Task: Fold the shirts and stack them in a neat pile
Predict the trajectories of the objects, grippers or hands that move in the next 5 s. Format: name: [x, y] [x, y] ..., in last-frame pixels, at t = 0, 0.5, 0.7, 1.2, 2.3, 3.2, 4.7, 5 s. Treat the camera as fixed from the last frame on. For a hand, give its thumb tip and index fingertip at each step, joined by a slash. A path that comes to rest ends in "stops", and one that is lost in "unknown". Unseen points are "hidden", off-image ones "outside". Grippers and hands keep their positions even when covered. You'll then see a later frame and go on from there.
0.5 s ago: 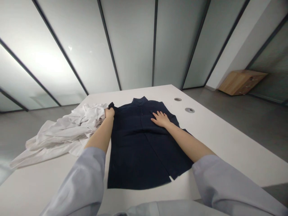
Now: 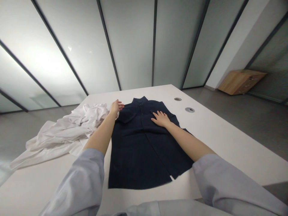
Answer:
navy blue shirt: [145, 134] [145, 134] [146, 135] [145, 135] [146, 137] [145, 137] [147, 142] [146, 139]
left hand: [120, 100]/[123, 103] [133, 120]/[130, 115] [133, 120]/[130, 116] [132, 117]/[130, 113] [132, 123]/[130, 124] [130, 110]/[130, 108] [142, 117]/[136, 113] [140, 114]/[135, 109]
right hand: [151, 119]/[153, 113] [151, 119]/[153, 113] [150, 121]/[153, 115] [159, 115]/[159, 111] [160, 121]/[158, 122] [155, 106]/[153, 105] [148, 115]/[151, 110] [146, 117]/[151, 111]

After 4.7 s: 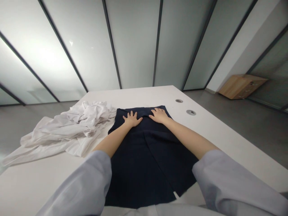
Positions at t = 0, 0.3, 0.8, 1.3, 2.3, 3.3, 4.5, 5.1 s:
navy blue shirt: [146, 143] [145, 140] [145, 135] [143, 129] [144, 125] [144, 125] stops
left hand: [142, 117]/[136, 113] [140, 114]/[136, 109] [141, 118]/[135, 113] [139, 114]/[134, 112] [135, 121]/[129, 115] [132, 124]/[128, 119] [135, 126]/[132, 123] [138, 129]/[135, 125]
right hand: [148, 116]/[151, 111] [146, 118]/[152, 112] [148, 114]/[152, 108] [148, 113]/[152, 108] [151, 119]/[155, 113] [157, 121]/[158, 116] [154, 126]/[154, 121] [154, 125]/[154, 125]

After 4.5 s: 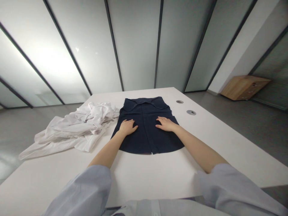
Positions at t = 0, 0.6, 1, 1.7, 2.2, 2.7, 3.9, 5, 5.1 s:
navy blue shirt: [147, 124] [146, 123] [146, 121] [146, 121] [146, 122] [147, 125] [144, 121] [147, 117] [146, 121]
left hand: [137, 126]/[135, 122] [141, 129]/[137, 125] [137, 126]/[137, 125] [137, 123]/[137, 124] [133, 129]/[135, 127] [125, 124]/[128, 125] [123, 119]/[119, 116] [122, 106]/[120, 106] [124, 114]/[121, 109]
right hand: [156, 126]/[155, 121] [155, 125]/[156, 125] [153, 127]/[153, 121] [154, 124]/[154, 125] [159, 126]/[158, 126] [166, 122]/[162, 124] [166, 128]/[163, 123] [171, 99]/[169, 101] [167, 109]/[168, 107]

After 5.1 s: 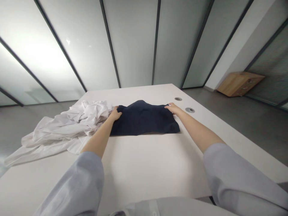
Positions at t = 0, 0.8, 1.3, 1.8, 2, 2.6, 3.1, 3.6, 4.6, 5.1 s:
navy blue shirt: [144, 119] [144, 119] [144, 115] [143, 114] [143, 114] [142, 115] [142, 118] [144, 125] stops
left hand: [120, 112]/[118, 107] [123, 115]/[118, 108] [131, 116]/[126, 112] [133, 120]/[128, 115] [132, 120]/[127, 115] [134, 123]/[128, 116] [134, 126]/[128, 118] [142, 118]/[139, 111] [129, 115]/[125, 111] [130, 118]/[129, 113]
right hand: [165, 106]/[166, 105] [168, 112]/[167, 112] [167, 114]/[163, 112] [167, 119]/[164, 117] [171, 122]/[166, 120] [161, 120]/[161, 114] [159, 127]/[159, 121] [149, 117]/[148, 112] [157, 112]/[160, 109] [157, 115]/[155, 111]

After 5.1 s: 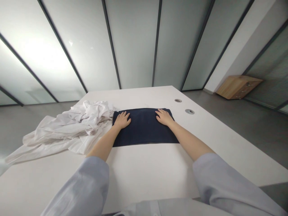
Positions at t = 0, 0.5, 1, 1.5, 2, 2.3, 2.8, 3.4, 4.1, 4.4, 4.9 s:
navy blue shirt: [144, 127] [144, 127] [145, 124] [142, 118] [148, 126] [148, 126] [148, 125] [147, 126] stops
left hand: [130, 119]/[129, 113] [135, 122]/[134, 115] [142, 125]/[139, 116] [143, 120]/[135, 114] [133, 115]/[129, 114] [133, 119]/[127, 118] [136, 117]/[133, 113] [131, 115]/[131, 110] [130, 114]/[131, 112] [132, 122]/[132, 114] [129, 119]/[129, 115]
right hand: [157, 116]/[155, 112] [155, 114]/[155, 110] [151, 114]/[150, 108] [150, 123]/[149, 119] [163, 116]/[165, 114] [163, 116]/[166, 116] [163, 115]/[162, 115] [163, 114]/[161, 110] [163, 115]/[159, 113] [164, 119]/[159, 113] [165, 116]/[161, 114]

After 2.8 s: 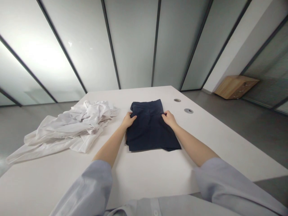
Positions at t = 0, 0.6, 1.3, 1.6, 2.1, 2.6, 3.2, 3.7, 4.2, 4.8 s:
navy blue shirt: [148, 125] [147, 126] [147, 126] [147, 126] [146, 125] [145, 115] [143, 113] [144, 113] [143, 112] [143, 115]
left hand: [136, 116]/[133, 113] [131, 115]/[131, 110] [130, 113]/[131, 112] [133, 121]/[132, 114] [130, 118]/[130, 115] [130, 106]/[131, 104] [127, 124]/[129, 119] [129, 124]/[131, 118] [126, 122]/[128, 119] [128, 123]/[131, 117]
right hand: [163, 115]/[162, 115] [163, 113]/[161, 110] [162, 114]/[159, 113] [164, 118]/[158, 112] [165, 115]/[161, 114] [165, 103]/[162, 103] [163, 122]/[159, 120] [160, 121]/[157, 118] stops

